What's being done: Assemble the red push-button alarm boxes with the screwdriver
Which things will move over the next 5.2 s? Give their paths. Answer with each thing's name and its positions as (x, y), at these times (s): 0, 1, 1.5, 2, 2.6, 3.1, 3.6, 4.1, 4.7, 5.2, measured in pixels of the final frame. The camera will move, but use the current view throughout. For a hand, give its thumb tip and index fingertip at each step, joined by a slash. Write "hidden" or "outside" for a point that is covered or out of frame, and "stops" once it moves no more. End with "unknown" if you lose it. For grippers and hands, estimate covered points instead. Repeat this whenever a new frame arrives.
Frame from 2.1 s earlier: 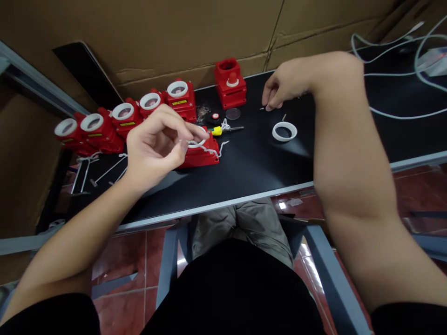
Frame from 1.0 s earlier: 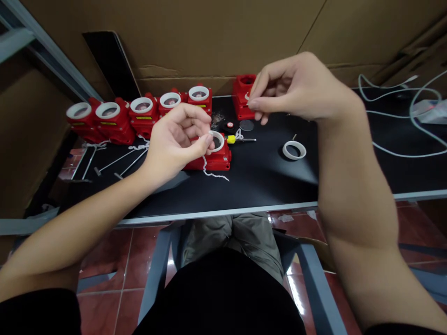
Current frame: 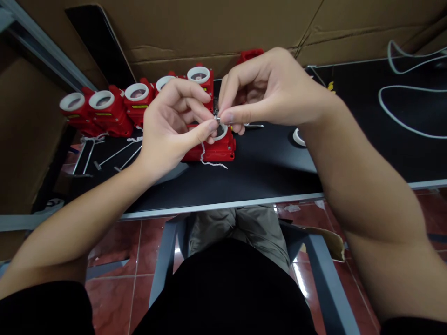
green and yellow screwdriver: (241, 126) (241, 126) (241, 126) (241, 126) (241, 126) (234, 127) (270, 51) (275, 100) (269, 102) (265, 107)
short white chain: (205, 162) (203, 161) (203, 160) (204, 160) (207, 159) (207, 156) (202, 146) (204, 139) stops
small silver screw: (218, 118) (210, 112) (211, 114) (212, 114) (212, 121) (206, 119) (196, 109) (205, 118) (208, 122) (204, 117)
left hand: (221, 131)/(201, 104) (224, 129)/(195, 106) (217, 119)/(201, 110) (220, 118)/(208, 115) (222, 123)/(205, 124) (220, 124)/(197, 123) (211, 112)/(191, 117) (216, 124)/(200, 123) (216, 124)/(206, 125) (210, 116)/(200, 122)
right hand: (213, 141)/(228, 123) (207, 126)/(218, 118) (209, 123)/(214, 118) (207, 129)/(219, 112) (227, 107)/(234, 105) (231, 133)/(220, 128) (268, 49)/(271, 47) (287, 81)/(282, 89) (274, 85)/(277, 92) (270, 108)/(273, 100)

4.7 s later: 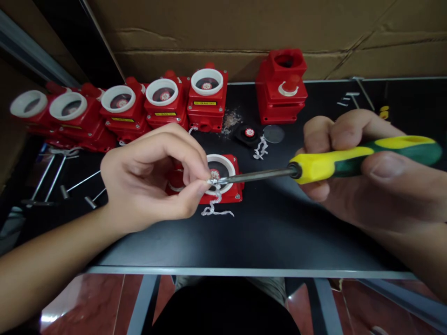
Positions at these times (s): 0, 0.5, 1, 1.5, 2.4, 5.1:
green and yellow screwdriver: (321, 167) (307, 165) (296, 170) (292, 172) (317, 171) (320, 181)
short white chain: (210, 208) (210, 207) (211, 208) (212, 207) (212, 210) (240, 204)
small silver screw: (214, 181) (207, 169) (214, 169) (216, 173) (229, 167) (245, 185)
left hand: (226, 185)/(209, 186) (217, 170)/(201, 175) (217, 170)/(212, 174) (220, 173)/(212, 178) (210, 180)/(221, 154) unknown
right hand: (359, 168)/(341, 154) (322, 181)/(328, 163) (303, 174)/(302, 163) (300, 182)/(298, 167) (312, 184)/(321, 165) (313, 190)/(323, 178)

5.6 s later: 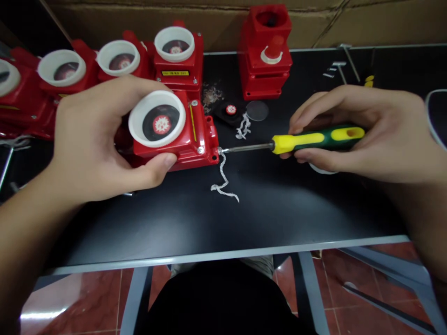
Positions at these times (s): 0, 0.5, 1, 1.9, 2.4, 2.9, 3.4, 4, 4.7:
red alarm box with white ring: (171, 132) (184, 143) (183, 137) (183, 135) (181, 133) (183, 138) (182, 138) (180, 132) (179, 133)
green and yellow screwdriver: (291, 143) (288, 139) (288, 138) (288, 131) (289, 130) (288, 131) (288, 134) (286, 117) (285, 127)
small silver screw: (221, 151) (226, 157) (226, 147) (229, 144) (228, 142) (229, 146) (227, 147) (224, 141) (223, 141)
left hand: (174, 153)/(174, 108) (184, 165)/(193, 123) (185, 158)/(187, 114) (185, 156)/(188, 113) (184, 152)/(185, 111) (184, 154)/(187, 114) (183, 153)/(187, 115) (181, 147)/(178, 105) (180, 147)/(179, 108)
right hand: (285, 160)/(296, 137) (287, 135)/(291, 127) (313, 123)/(302, 129) (302, 129)/(301, 132) (300, 143)/(308, 116) (302, 137)/(303, 126) (325, 119)/(299, 126) (329, 118)/(322, 97) (349, 88)/(305, 116)

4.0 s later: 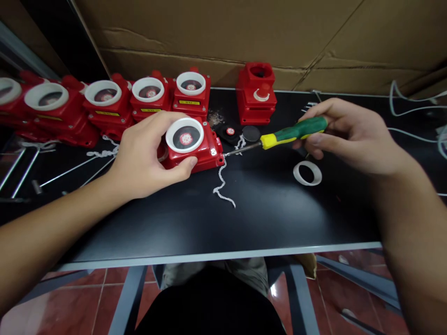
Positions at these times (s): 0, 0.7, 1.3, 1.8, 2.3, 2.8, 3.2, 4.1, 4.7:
right hand: (303, 143)/(299, 127) (313, 124)/(289, 140) (298, 150)/(294, 126) (308, 127)/(294, 126) (302, 137)/(287, 126) (312, 122)/(300, 142) (304, 142)/(291, 126) (332, 110)/(294, 146) (302, 140)/(294, 131)

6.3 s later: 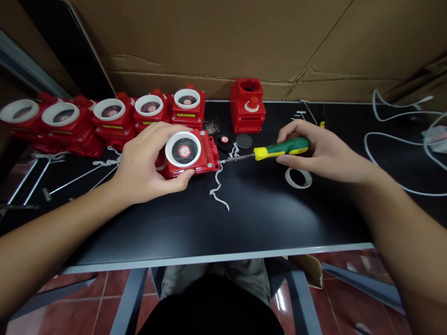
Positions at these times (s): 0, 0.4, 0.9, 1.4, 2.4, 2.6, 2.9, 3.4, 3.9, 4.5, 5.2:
green and yellow screwdriver: (265, 153) (265, 154) (266, 157) (266, 160) stops
right hand: (270, 164)/(277, 146) (272, 155)/(275, 157) (267, 168)/(277, 154) (266, 165)/(270, 160) (266, 173)/(277, 156) (267, 173)/(272, 161) (270, 161)/(269, 166) (266, 172)/(277, 158) (268, 163)/(266, 163) (267, 176)/(272, 161) (267, 175)/(279, 159)

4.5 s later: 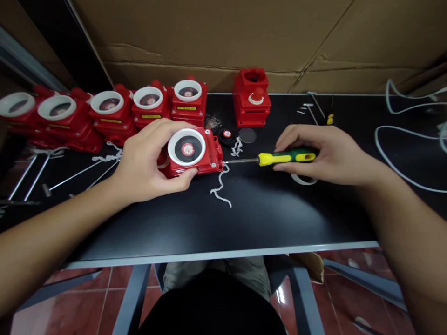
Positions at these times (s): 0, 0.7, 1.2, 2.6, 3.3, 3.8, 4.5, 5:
left hand: (191, 168)/(198, 135) (191, 166)/(196, 135) (191, 167)/(196, 135) (196, 166)/(192, 129) (194, 167)/(193, 130) (193, 170)/(195, 135) (194, 163)/(190, 129) (196, 165)/(191, 130)
right hand: (271, 172)/(276, 157) (271, 171)/(284, 154) (272, 157)/(271, 158) (267, 165)/(278, 147) (273, 164)/(274, 154) (270, 157)/(263, 157) (272, 168)/(282, 154) (274, 166)/(266, 150)

